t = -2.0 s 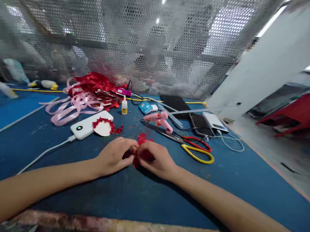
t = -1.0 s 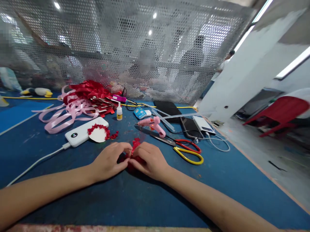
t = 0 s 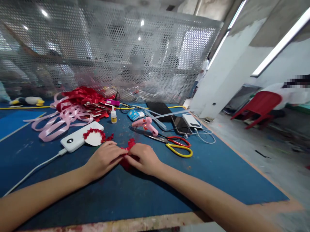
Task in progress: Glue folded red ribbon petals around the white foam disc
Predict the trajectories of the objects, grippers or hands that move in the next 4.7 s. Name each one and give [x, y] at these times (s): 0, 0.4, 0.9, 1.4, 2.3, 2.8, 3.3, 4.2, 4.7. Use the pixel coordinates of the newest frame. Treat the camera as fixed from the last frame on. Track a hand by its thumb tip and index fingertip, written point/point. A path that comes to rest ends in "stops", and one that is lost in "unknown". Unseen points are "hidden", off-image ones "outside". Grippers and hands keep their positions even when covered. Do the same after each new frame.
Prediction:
left hand: [121, 156]/[127, 153] [115, 143]/[117, 142] [109, 141]/[114, 139] [114, 141]/[116, 135] [115, 144]/[119, 143] [115, 144]/[117, 141] [117, 145]/[119, 145] [124, 154]/[125, 155] [125, 154]/[126, 157]
right hand: [125, 157]/[129, 159] [126, 155]/[130, 158] [123, 163]/[120, 148] [123, 162]/[121, 150] [123, 162]/[122, 150] [123, 162]/[122, 150] [125, 159]/[125, 157] [127, 154]/[126, 155] [127, 153]/[126, 155]

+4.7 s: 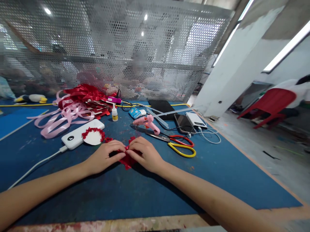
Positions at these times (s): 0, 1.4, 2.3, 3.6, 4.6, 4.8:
red ribbon petal: [126, 149] [127, 151] [126, 152] [126, 152] [121, 143] [121, 143]
left hand: [125, 153]/[127, 155] [126, 152]/[125, 157] [125, 154]/[126, 150] [126, 154]/[127, 151] [121, 141]/[115, 138] [121, 142]/[115, 139]
right hand: [127, 151]/[127, 153] [127, 157]/[127, 158] [127, 156]/[128, 158] [127, 156]/[128, 158] [152, 127]/[154, 120] [148, 128]/[147, 120]

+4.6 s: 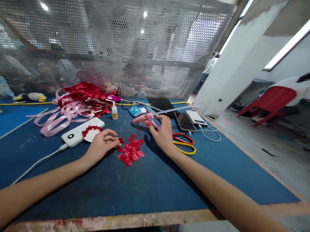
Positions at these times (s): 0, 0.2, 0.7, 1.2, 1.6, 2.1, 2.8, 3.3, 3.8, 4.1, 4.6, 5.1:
pink hot glue gun: [145, 119] [145, 119] [142, 130] [140, 133] [139, 134] [139, 134] [139, 134] [139, 134] [142, 122] [143, 119] [147, 118] [146, 118]
left hand: [121, 139]/[116, 136] [121, 140]/[116, 137] [116, 139]/[113, 134] [114, 140]/[112, 133] [115, 140]/[113, 132] [115, 140]/[112, 133] [115, 140]/[112, 133] [115, 140]/[112, 133] [116, 139]/[111, 133] [119, 142]/[114, 135] [120, 144]/[116, 137] [123, 146]/[118, 137]
right hand: [153, 126]/[154, 118] [148, 127]/[148, 118] [139, 136]/[144, 131] [143, 135]/[143, 133] [144, 135]/[142, 133] [144, 137]/[142, 134] [145, 136]/[142, 134] [145, 137]/[141, 132] [147, 127]/[146, 123] [148, 125]/[147, 122] [152, 126]/[151, 121] [140, 135]/[143, 139]

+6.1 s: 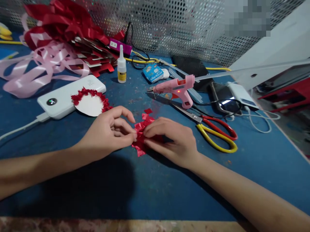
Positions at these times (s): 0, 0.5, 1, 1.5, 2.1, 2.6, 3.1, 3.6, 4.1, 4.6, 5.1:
left hand: [136, 136]/[132, 123] [136, 137]/[133, 127] [136, 138]/[137, 126] [137, 140]/[138, 130] [136, 139]/[136, 129] [137, 140]/[138, 133] [134, 139]/[138, 135] [135, 138]/[142, 135] [135, 138]/[138, 134] [136, 138]/[138, 136] [137, 139]/[139, 133]
right hand: [145, 139]/[145, 140] [143, 140]/[145, 140] [146, 139]/[152, 141] [148, 140]/[154, 143] [149, 141]/[153, 143] [146, 143]/[150, 145] [143, 140]/[145, 141] [146, 141]/[144, 138] [148, 140]/[147, 137] [147, 141]/[147, 140] [147, 141]/[147, 140]

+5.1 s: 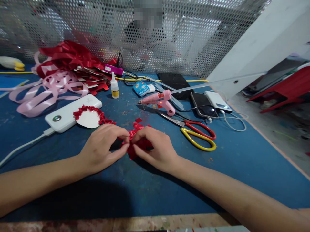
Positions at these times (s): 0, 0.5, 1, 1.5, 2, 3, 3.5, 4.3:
pink hot glue gun: [158, 98] [158, 98] [158, 98] [158, 98] [158, 98] [159, 97] [168, 104] [167, 118]
red ribbon petal: [130, 140] [101, 115] [104, 117] [104, 119] hidden hidden hidden hidden
red ribbon petal: hidden [123, 136] [123, 136] [123, 136] [123, 136] [122, 126] [121, 125] [125, 131]
left hand: [127, 143]/[128, 138] [109, 115]/[107, 105] [113, 116]/[113, 109] [113, 117]/[114, 116] [122, 132]/[121, 133] [122, 124]/[123, 122] [122, 123]/[122, 122] [125, 129]/[125, 127]
right hand: [135, 144]/[135, 143] [142, 135]/[139, 134] [141, 137]/[138, 136] [142, 135]/[140, 135] [142, 135]/[140, 136] [165, 108]/[162, 104] [163, 111]/[164, 112] [159, 120]/[163, 117]

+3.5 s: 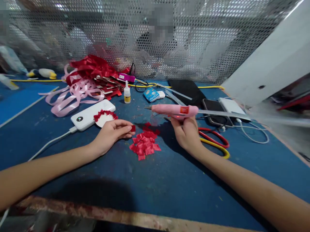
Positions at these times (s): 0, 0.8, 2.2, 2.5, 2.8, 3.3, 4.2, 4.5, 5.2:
pink hot glue gun: [177, 111] [176, 124] [169, 128] stops
red ribbon petal: [133, 128] [136, 133] [137, 135] stops
left hand: [134, 127]/[134, 126] [136, 132]/[136, 130] [136, 133]/[135, 134] [137, 133]/[135, 133] [137, 133]/[135, 133] [137, 133]/[135, 133] [137, 132]/[135, 133] [137, 133]/[135, 134] [137, 134]/[136, 135]
right hand: [172, 117]/[173, 119] [168, 126]/[172, 123] [169, 128]/[168, 125] [169, 127]/[168, 125] [169, 128]/[169, 125] [168, 127]/[169, 125] stops

